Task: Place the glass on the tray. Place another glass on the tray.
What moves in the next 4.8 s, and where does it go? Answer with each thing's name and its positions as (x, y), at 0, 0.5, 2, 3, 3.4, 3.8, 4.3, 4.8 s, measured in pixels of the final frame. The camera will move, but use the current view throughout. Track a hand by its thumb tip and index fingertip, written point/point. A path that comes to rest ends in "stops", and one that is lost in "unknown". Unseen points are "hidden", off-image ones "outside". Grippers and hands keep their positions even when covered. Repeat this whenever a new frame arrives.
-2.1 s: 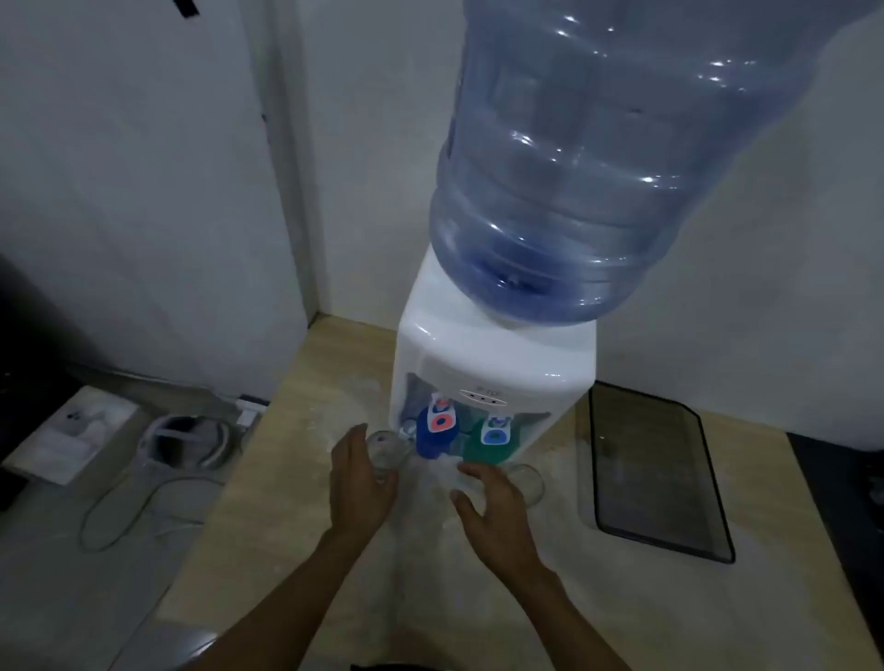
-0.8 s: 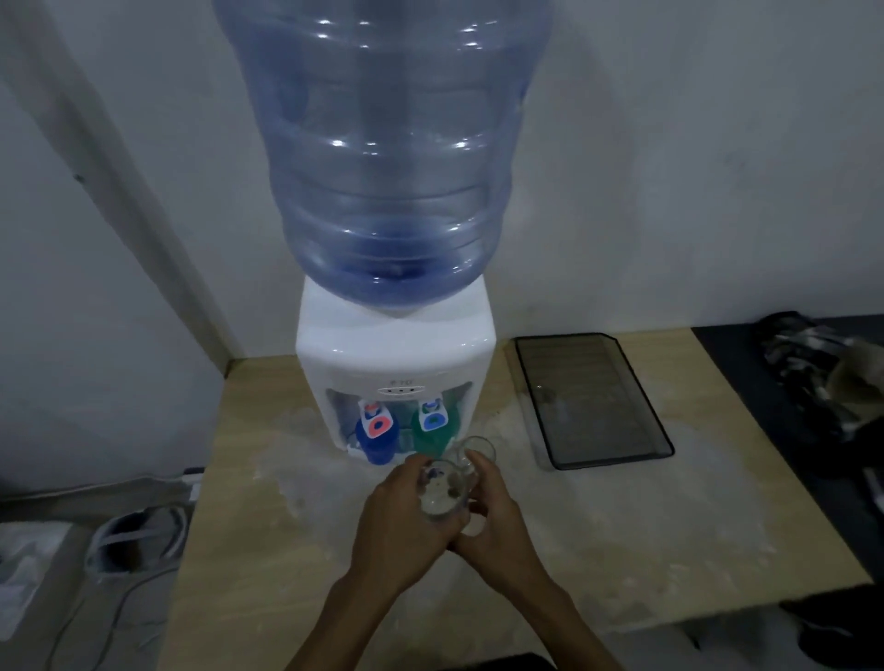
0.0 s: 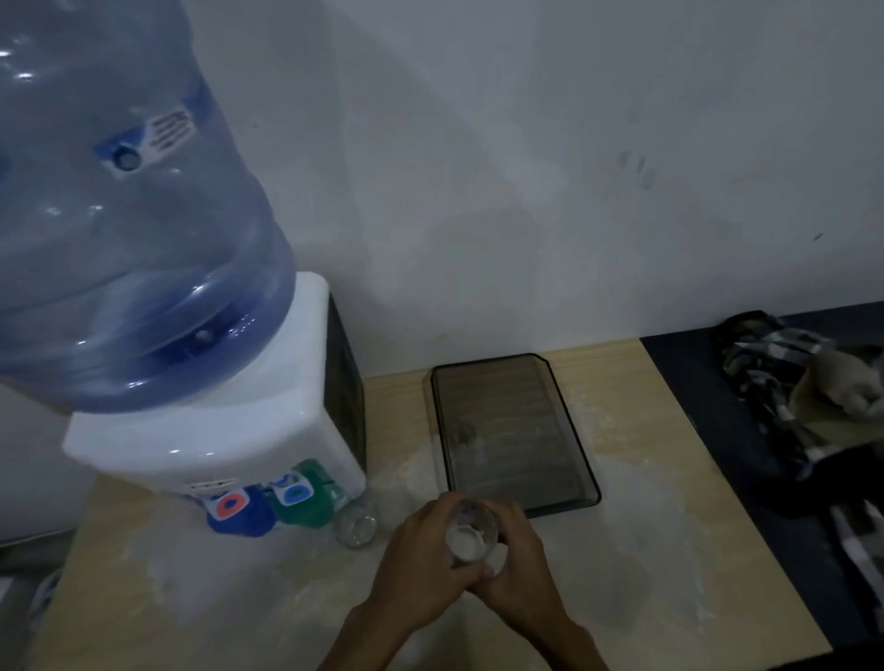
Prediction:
clear glass mug: (471, 535) (515, 444) (454, 377) (460, 374) stops
left hand: (493, 576)/(482, 508) (498, 511)/(475, 472) (484, 386)/(457, 359) (488, 387)/(463, 346) (469, 408)/(446, 377) (412, 493)/(377, 465) (388, 549)/(350, 503) (388, 546)/(360, 506)
right hand: (453, 555)/(468, 506) (499, 465)/(515, 420) (510, 440)/(521, 405) (511, 440)/(521, 406) (509, 436)/(521, 411) (488, 464)/(498, 443) (438, 513)/(441, 484) (447, 553)/(454, 518)

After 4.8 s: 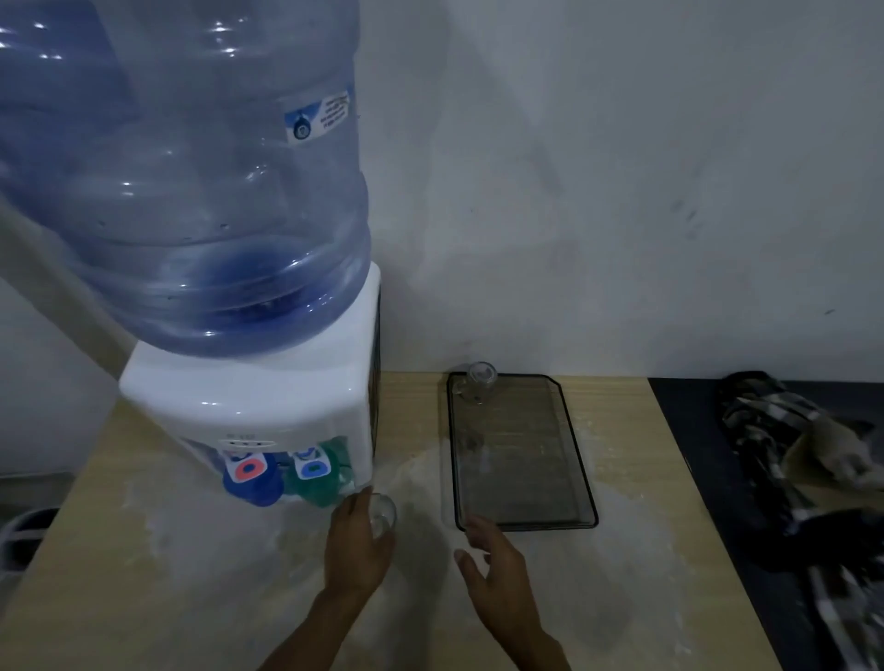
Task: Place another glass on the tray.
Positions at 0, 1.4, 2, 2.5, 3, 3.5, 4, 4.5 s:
clear glass mug: (378, 516) (544, 465) (552, 400) (535, 380) stops
left hand: (394, 535)/(371, 493) (532, 466)/(505, 421) (506, 403)/(494, 360) (499, 408)/(489, 362) (494, 409)/(490, 364) (489, 390)/(490, 358) (492, 390)/(495, 363) (490, 390)/(493, 353)
right hand: (455, 549)/(465, 517) (538, 481)/(553, 444) (544, 408)/(551, 402) (527, 359)/(540, 379) (519, 350)/(538, 381) (523, 388)/(523, 361) (530, 382)/(528, 359) (524, 383)/(528, 355)

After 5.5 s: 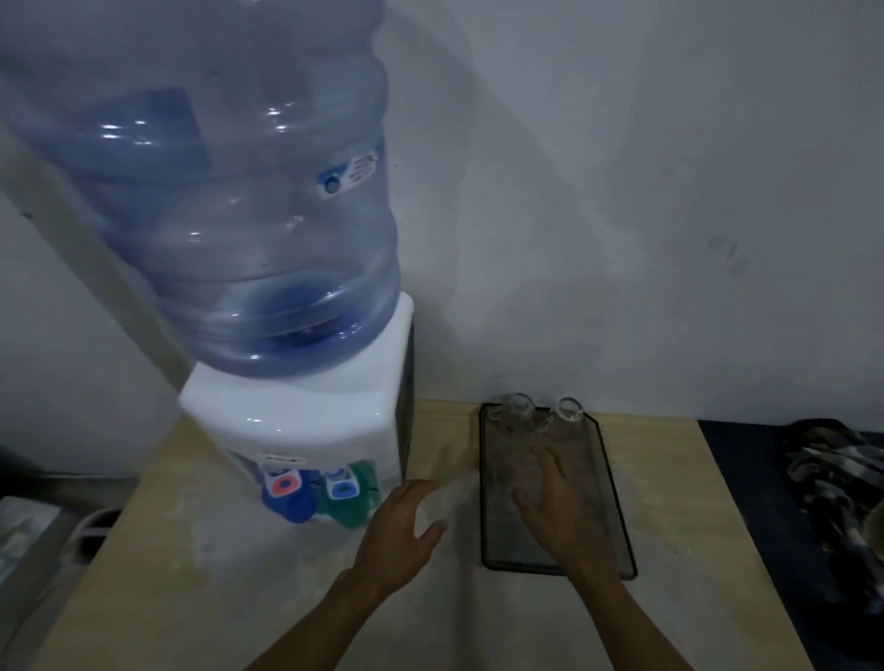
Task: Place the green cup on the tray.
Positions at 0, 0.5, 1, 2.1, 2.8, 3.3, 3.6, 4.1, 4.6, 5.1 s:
green plastic cup: (349, 497) (349, 497) (342, 502) (351, 565) (440, 526) (521, 516) (554, 508) (579, 490) (588, 450) (572, 446)
left hand: (446, 518)/(438, 483) (334, 547)/(330, 509) (344, 527)/(327, 485) (360, 561)/(339, 535) (451, 550)/(426, 492) (549, 549)/(524, 484) (577, 513)/(532, 462) (519, 494)/(497, 454) (513, 501)/(494, 458) (514, 503)/(496, 457)
right hand: (516, 487)/(531, 451) (409, 529)/(433, 489) (356, 555)/(384, 511) (370, 582)/(401, 548) (461, 546)/(439, 545) (534, 531)/(498, 530) (569, 518)/(533, 515) (605, 496)/(582, 500) (582, 447)/(615, 430) (558, 460)/(580, 424)

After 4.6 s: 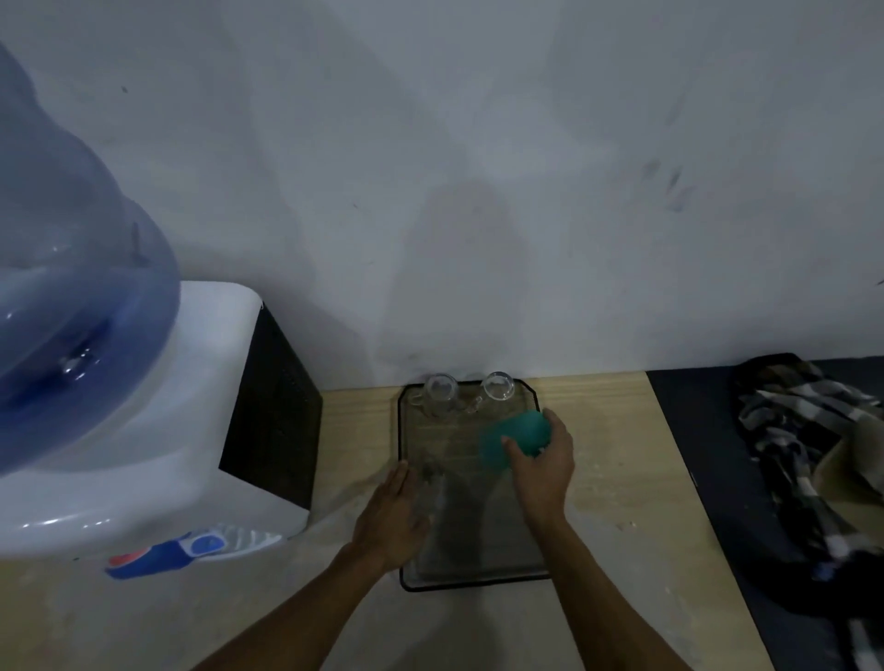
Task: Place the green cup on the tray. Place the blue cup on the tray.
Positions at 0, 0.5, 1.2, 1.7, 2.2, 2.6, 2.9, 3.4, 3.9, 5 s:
green plastic cup: (517, 439) (501, 431) (499, 438) (499, 438) (499, 433) stops
blue plastic cup: (152, 560) (152, 560) (152, 560) (152, 560) (152, 560) (152, 560) (152, 560) (144, 555) (182, 577) (270, 608)
left hand: (433, 510)/(411, 459) (434, 512)/(413, 457) (433, 506)/(409, 455) (435, 508)/(410, 457) (434, 512)/(411, 457) (389, 546)/(379, 500) (291, 648)/(288, 596) (148, 594)/(89, 557) (163, 585)/(142, 560) outside/(235, 602)
right hand: (507, 440)/(546, 413) (485, 452)/(507, 406) (480, 401)/(488, 379) (465, 389)/(510, 371) (486, 442)/(509, 397) (444, 480)/(485, 443) (330, 567)/(348, 535) (159, 647)/(174, 619) (163, 668)/(189, 627) outside/(268, 607)

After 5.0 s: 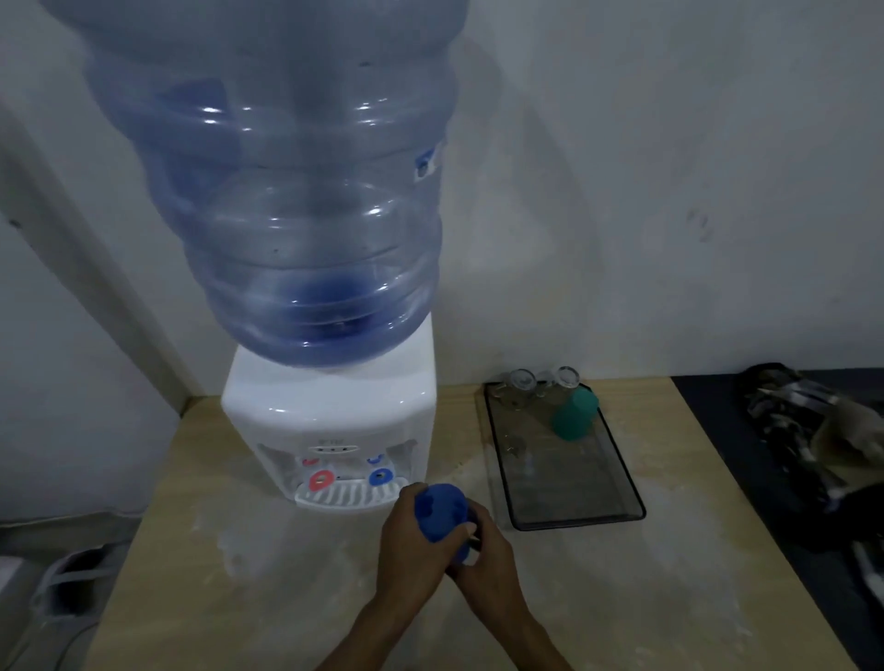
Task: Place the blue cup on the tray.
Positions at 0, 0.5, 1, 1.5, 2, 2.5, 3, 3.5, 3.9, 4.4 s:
blue plastic cup: (443, 515) (526, 473) (558, 456) (553, 439) (531, 419) (529, 422) (539, 418) stops
left hand: (475, 527)/(439, 492) (549, 464)/(524, 442) (538, 462)/(521, 443) (536, 483)/(526, 445) (530, 473)/(514, 455) (533, 463)/(521, 452) (547, 427)/(543, 394) (538, 423)/(540, 391) (540, 423)/(541, 391) (558, 420)/(541, 379)
right hand: (433, 556)/(453, 504) (553, 483)/(534, 479) (577, 451)/(577, 454) (563, 432)/(584, 418) (535, 424)/(541, 393) (531, 433)/(538, 395) (570, 417)/(574, 382) (568, 417)/(572, 387) (563, 418)/(573, 384) (563, 416)/(578, 379)

